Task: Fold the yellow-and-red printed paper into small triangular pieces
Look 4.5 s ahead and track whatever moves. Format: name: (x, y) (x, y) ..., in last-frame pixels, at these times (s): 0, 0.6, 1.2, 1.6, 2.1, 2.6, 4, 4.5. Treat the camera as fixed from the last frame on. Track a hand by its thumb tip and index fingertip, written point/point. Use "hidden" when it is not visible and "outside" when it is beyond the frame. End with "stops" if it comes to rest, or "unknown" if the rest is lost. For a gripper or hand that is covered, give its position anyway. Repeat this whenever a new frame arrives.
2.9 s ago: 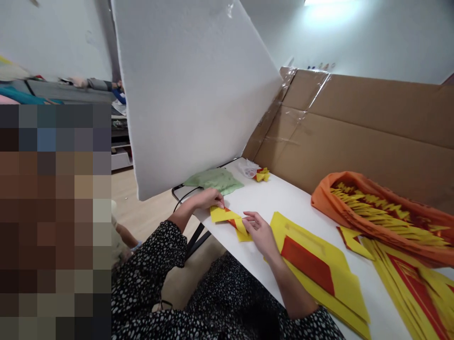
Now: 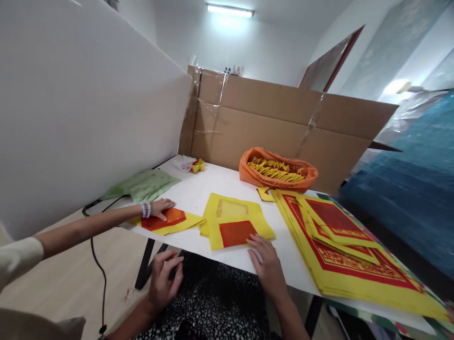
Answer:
yellow-and-red paper sheet: (238, 232) (239, 228) (236, 215) (236, 211) (237, 209) (238, 210) (243, 208) (239, 208)
left hand: (177, 264)/(182, 258) (188, 252)/(194, 246) (216, 224)/(223, 221) (210, 216)/(216, 214) (211, 212)/(215, 203) (211, 211)/(215, 210) (226, 214)/(236, 211) (216, 212)/(227, 211)
right hand: (251, 250)/(246, 241) (239, 239)/(232, 234) (237, 225)/(231, 221) (229, 217)/(232, 222) (232, 210)/(228, 208) (232, 211)/(228, 213) (244, 212)/(240, 210) (249, 205)/(242, 198)

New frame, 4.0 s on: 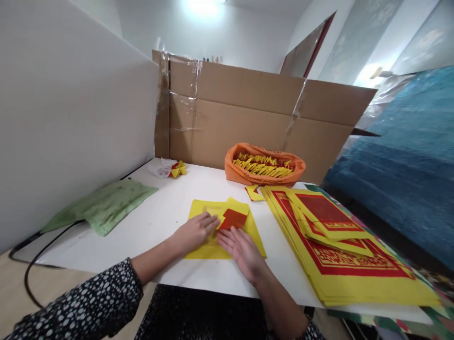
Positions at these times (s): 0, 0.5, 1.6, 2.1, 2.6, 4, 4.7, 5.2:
yellow-and-red paper sheet: (231, 219) (227, 219) (230, 219) (231, 220) (234, 221) (230, 225) (222, 223) (227, 215)
left hand: (212, 231)/(223, 225) (199, 229)/(213, 226) (201, 220)/(208, 212) (200, 222)/(208, 224) (216, 249)/(210, 230) (221, 236)/(226, 220) (218, 229)/(219, 231) (224, 218)/(225, 222)
right hand: (232, 228)/(228, 224) (238, 214)/(230, 207) (224, 224)/(219, 224) (223, 224)/(218, 225) (222, 226)/(218, 228) (239, 223)/(238, 215) (237, 222)/(230, 222) (231, 214)/(224, 212)

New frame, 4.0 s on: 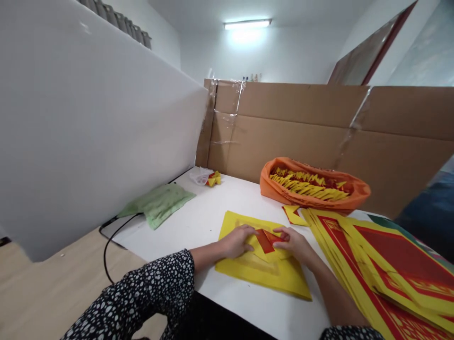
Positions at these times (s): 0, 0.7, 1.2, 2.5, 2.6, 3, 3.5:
yellow-and-red paper sheet: (265, 241) (257, 237) (263, 230) (257, 234) stops
left hand: (254, 251)/(261, 234) (253, 242)/(253, 245) (260, 232)/(260, 237) (252, 227)/(256, 234) stops
right hand: (275, 241)/(274, 231) (275, 240)/(267, 238) (268, 230)/(260, 225) (267, 242)/(260, 230) (268, 242)/(261, 230) (269, 242)/(259, 228) (261, 251)/(257, 226)

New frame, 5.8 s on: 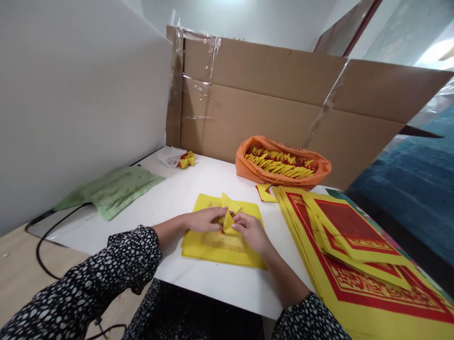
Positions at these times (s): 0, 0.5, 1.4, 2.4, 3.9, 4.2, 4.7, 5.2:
yellow-and-red paper sheet: (228, 217) (230, 219) (229, 217) (230, 200) (231, 224) (232, 224) (232, 221) (232, 225)
left hand: (224, 228)/(229, 223) (228, 220)/(221, 218) (224, 215)/(228, 200) (226, 202)/(233, 199) (229, 228)/(223, 229) (228, 225)/(219, 225) (228, 224)/(219, 224) (230, 219)/(228, 226)
right hand: (232, 224)/(232, 223) (228, 246)/(222, 231) (228, 230)/(226, 225) (239, 203)/(234, 202) (231, 229)/(233, 231) (236, 237)/(231, 227) (224, 253)/(223, 233) (240, 237)/(237, 219)

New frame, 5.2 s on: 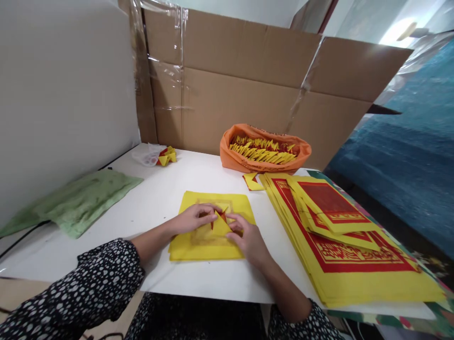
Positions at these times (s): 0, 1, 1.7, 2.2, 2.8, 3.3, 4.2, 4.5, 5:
yellow-and-red paper sheet: (221, 223) (219, 219) (220, 217) (220, 219) (220, 213) (217, 204) (217, 193) (227, 181) (208, 189)
left hand: (218, 217)/(216, 224) (217, 218)/(208, 218) (217, 217)/(210, 219) (216, 218)/(210, 218) (216, 209)/(216, 202) (210, 194)/(210, 199) (218, 211)/(212, 184) (201, 185)/(207, 189) (206, 201)/(202, 179)
right hand: (229, 234)/(225, 216) (215, 244)/(209, 234) (206, 259)/(208, 233) (207, 259)/(209, 234) (219, 231)/(219, 212) (224, 207)/(226, 217) (226, 199)/(232, 196) (236, 183)/(236, 183) (211, 205)/(210, 199)

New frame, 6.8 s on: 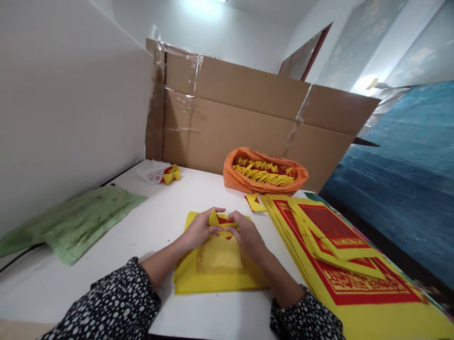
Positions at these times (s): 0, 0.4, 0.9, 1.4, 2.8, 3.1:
yellow-and-red paper sheet: (223, 224) (255, 200) (259, 202) stops
yellow-and-red paper sheet: (220, 254) (220, 254) (220, 254) (226, 243) (226, 236) (227, 236)
left hand: (226, 229)/(225, 211) (226, 264)/(233, 231) (231, 273)/(234, 244) unknown
right hand: (228, 228)/(228, 224) (260, 202)/(256, 201) (250, 234)/(245, 226) (255, 282)/(248, 265) (236, 219)/(240, 223) (236, 219)/(240, 223)

